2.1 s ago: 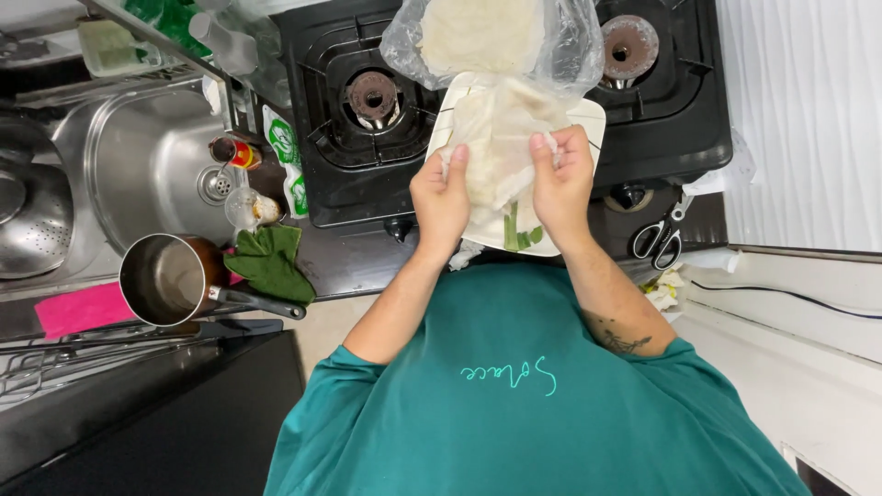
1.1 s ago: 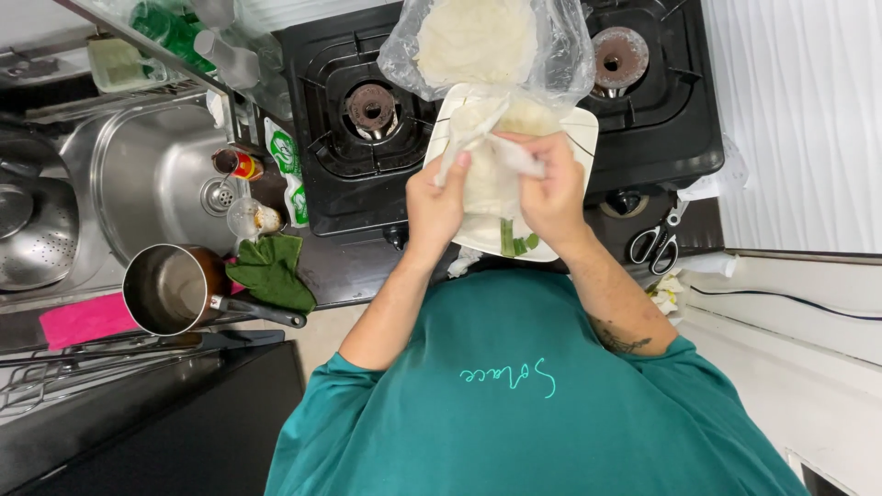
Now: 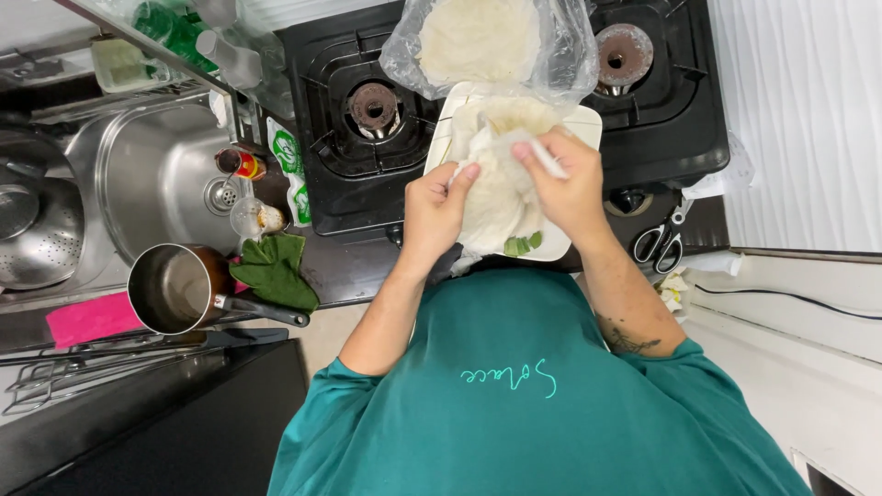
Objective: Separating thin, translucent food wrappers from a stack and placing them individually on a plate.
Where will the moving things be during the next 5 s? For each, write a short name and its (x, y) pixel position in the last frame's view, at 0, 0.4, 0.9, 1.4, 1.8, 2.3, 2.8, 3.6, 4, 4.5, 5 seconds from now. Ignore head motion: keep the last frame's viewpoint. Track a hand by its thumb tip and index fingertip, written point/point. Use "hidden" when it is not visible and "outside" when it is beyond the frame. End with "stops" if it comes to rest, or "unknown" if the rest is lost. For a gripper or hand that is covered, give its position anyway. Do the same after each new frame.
thin translucent wrapper: (521, 163) (510, 163) (532, 155) (528, 163) (521, 167) (511, 169) (509, 165) (511, 150) (512, 169) (516, 172) (516, 188)
stack of thin white wrappers: (489, 196) (488, 196) (480, 196) (486, 191) (485, 183) (486, 182) (486, 174) (488, 163) (493, 183) (493, 188) (499, 209)
left hand: (469, 171)/(471, 188) (485, 173)/(475, 156) (467, 162)/(469, 151) (484, 180)/(484, 183) (479, 178)/(491, 168) (472, 177)/(488, 169) (469, 178)/(482, 166) (488, 184)/(478, 157) (485, 176)/(494, 172) (487, 177)/(495, 177) (486, 173)/(486, 166)
right hand: (516, 147)/(519, 152) (513, 153)/(513, 158) (550, 127)/(542, 126) (498, 186)/(516, 116) (493, 172)/(522, 127) (493, 172)/(509, 153) (523, 147)/(529, 151) (522, 146)/(530, 150) (496, 170)/(515, 151) (523, 145)/(523, 146) (498, 167)/(501, 158)

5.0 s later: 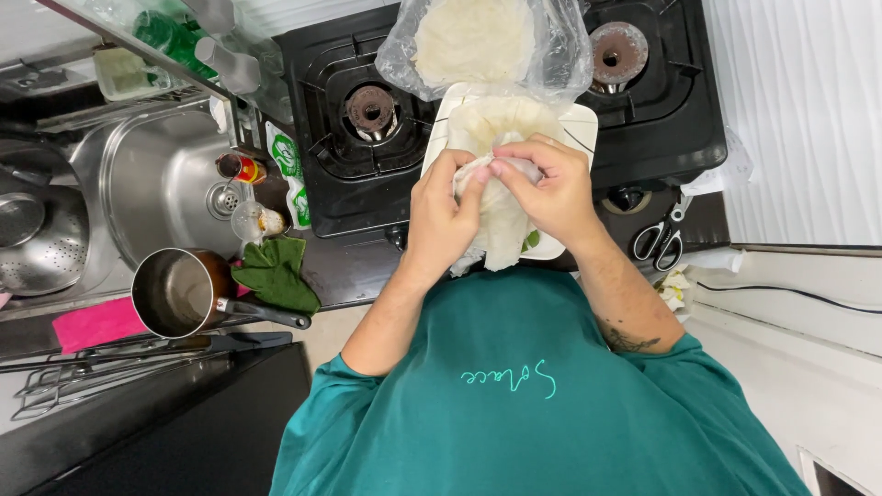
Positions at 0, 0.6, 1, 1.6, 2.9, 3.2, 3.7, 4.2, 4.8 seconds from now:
thin translucent wrapper: (510, 186) (508, 173) (506, 178) (508, 167) (512, 162) (507, 176) (507, 183) stops
stack of thin white wrappers: (493, 207) (492, 187) (491, 187) (488, 178) (494, 186) (491, 200) (493, 206) (490, 199) (489, 197)
left hand: (479, 172)/(480, 165) (489, 178)/(500, 162) (476, 177)/(483, 171) (455, 165)/(460, 171) (480, 174)/(491, 165) (487, 172)/(482, 170) (484, 177)/(477, 190) (479, 180)/(468, 195) (474, 196)/(459, 217)
right hand: (491, 165)/(494, 156) (517, 154)/(517, 155) (512, 148)/(513, 148) (524, 134)/(533, 137) (520, 140)/(520, 141) (515, 155)/(510, 156) (495, 151)/(497, 144) (498, 159)/(510, 148) (518, 164)/(515, 159)

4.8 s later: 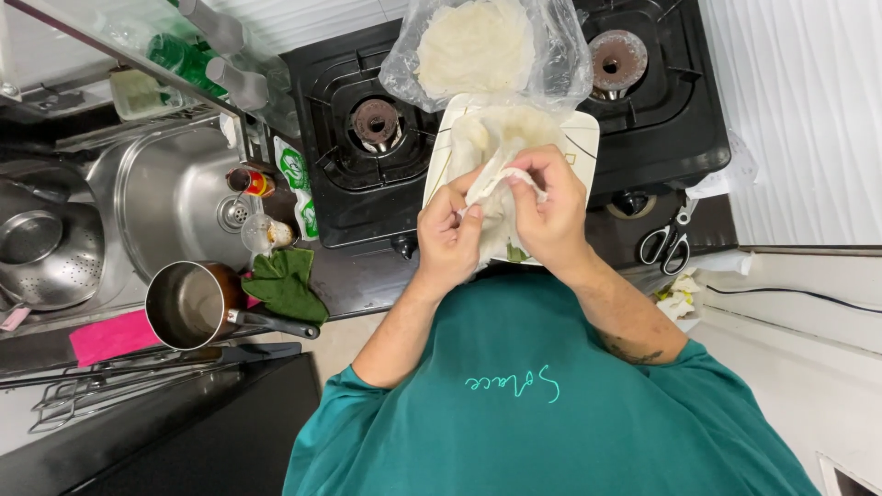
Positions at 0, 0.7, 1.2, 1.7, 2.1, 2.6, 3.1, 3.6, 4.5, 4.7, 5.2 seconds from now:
thin translucent wrapper: (510, 190) (524, 182) (530, 163) (538, 124) (485, 44) (468, 22) (444, 13) (464, 45) (480, 51) stops
stack of thin white wrappers: (491, 204) (485, 200) (461, 189) (342, 197) (339, 219) (346, 214) (349, 218) (360, 219) (467, 211) (466, 192) (508, 146)
left hand: (476, 203)/(461, 224) (470, 180)/(462, 207) (416, 179)/(420, 193) (295, 209)/(289, 203) (292, 230)/(286, 222) (300, 226)/(302, 226) (305, 231)/(308, 232) (318, 227)/(323, 232) (430, 177)/(424, 195) (449, 179)/(442, 198) (544, 243)/(526, 236)
right hand: (518, 171)/(515, 166) (539, 149)/(537, 148) (560, 130)/(560, 132) (536, 69)/(537, 77) (500, 19)/(509, 3) (476, 32)/outside outside (499, 39)/outside (545, 161)/(536, 78) (589, 155)/(596, 79) (541, 185)/(531, 167)

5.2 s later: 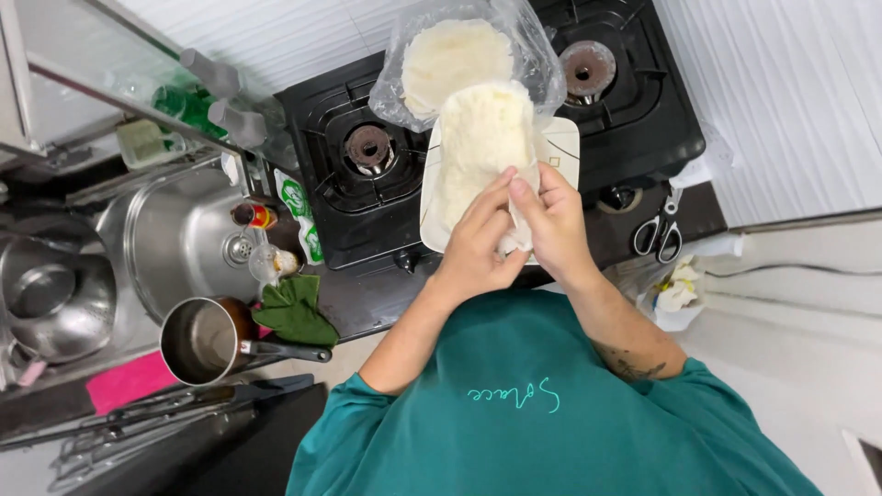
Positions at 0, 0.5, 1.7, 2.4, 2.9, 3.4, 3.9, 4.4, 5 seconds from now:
stack of thin white wrappers: (489, 149) (471, 175) (521, 147) (528, 136) (519, 147) (491, 180) (486, 185) (486, 190) (490, 209)
left hand: (530, 232)/(514, 228) (474, 201)/(479, 200) (544, 181)/(510, 133) (547, 179)/(520, 133) (535, 186)/(507, 139) (502, 208)/(473, 166) (478, 203)/(467, 178) (488, 214)/(486, 185) (473, 206)/(475, 208)
right hand: (524, 182)/(513, 167) (482, 217)/(499, 182) (548, 157)/(537, 147) (549, 171)/(542, 167) (534, 206)/(533, 188) (512, 197)/(512, 197) (517, 168)/(509, 170) (492, 187)/(494, 184) (507, 186)/(503, 192)

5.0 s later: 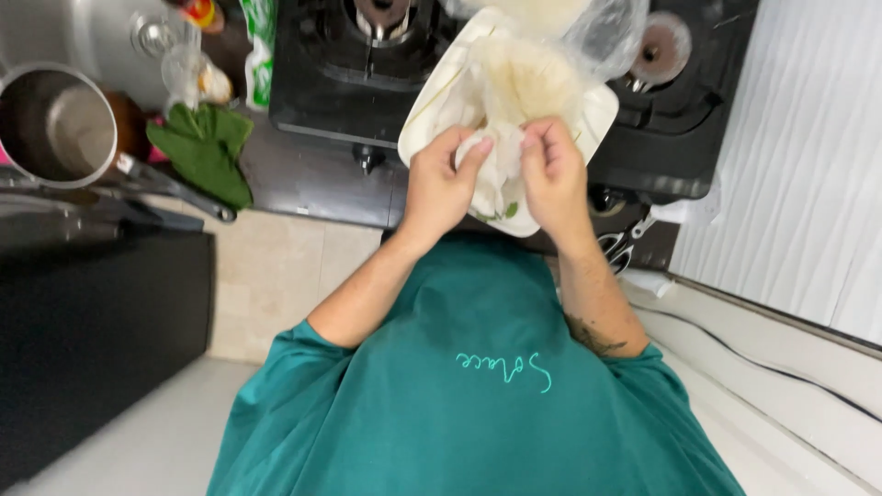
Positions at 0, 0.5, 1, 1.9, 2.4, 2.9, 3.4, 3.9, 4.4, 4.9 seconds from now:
left hand: (486, 141)/(486, 144) (481, 150)/(490, 139) (482, 153)/(488, 153) (500, 136)/(515, 103) (492, 139)/(512, 103) (503, 152)/(511, 140) (504, 150)/(489, 161) (500, 148)/(488, 160) (512, 156)/(497, 168) (499, 135)/(515, 92)
right hand: (535, 137)/(525, 142) (515, 130)/(526, 139) (533, 116)/(537, 123) (521, 125)/(520, 112) (508, 128)/(523, 105) (527, 119)/(524, 114) (523, 121)/(517, 118) (515, 123)/(516, 119) (530, 115)/(525, 109) (551, 113)/(547, 109)

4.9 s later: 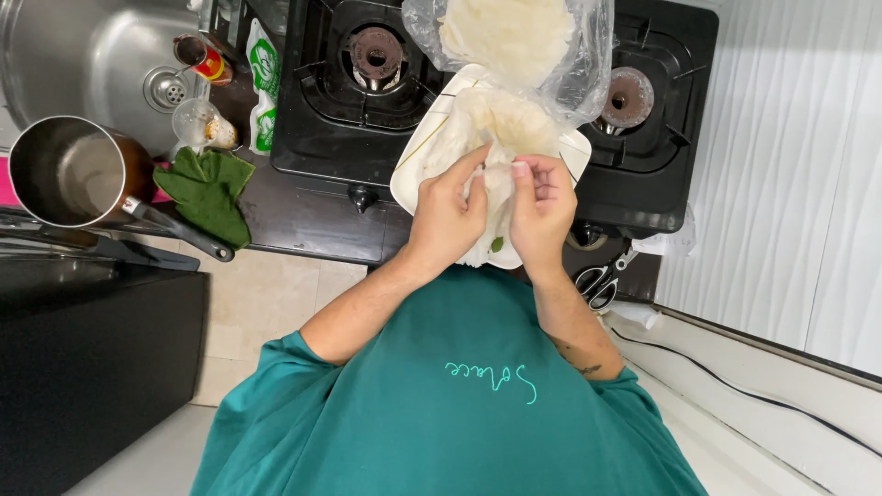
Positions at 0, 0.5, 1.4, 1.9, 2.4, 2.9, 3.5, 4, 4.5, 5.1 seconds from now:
stack of thin white wrappers: (496, 196) (492, 200) (499, 180) (499, 185) (489, 182) (498, 176) (494, 181) (502, 183) (490, 179) (486, 155)
left hand: (478, 185)/(491, 149) (473, 188)/(488, 145) (478, 182)/(504, 158) (480, 188)/(505, 158) (489, 189)/(485, 155) (478, 191)/(487, 161) (491, 184)/(489, 158) (490, 185)/(490, 181) (498, 168)/(487, 164) (456, 145)/(451, 164)
right hand: (524, 165)/(521, 162) (507, 170)/(513, 161) (496, 173)/(524, 139) (515, 156)/(513, 153) (522, 168)/(521, 169) (483, 175)/(515, 135) (521, 170)/(513, 167) (514, 158)/(524, 150) (509, 165)/(519, 176) (527, 155)/(540, 154)

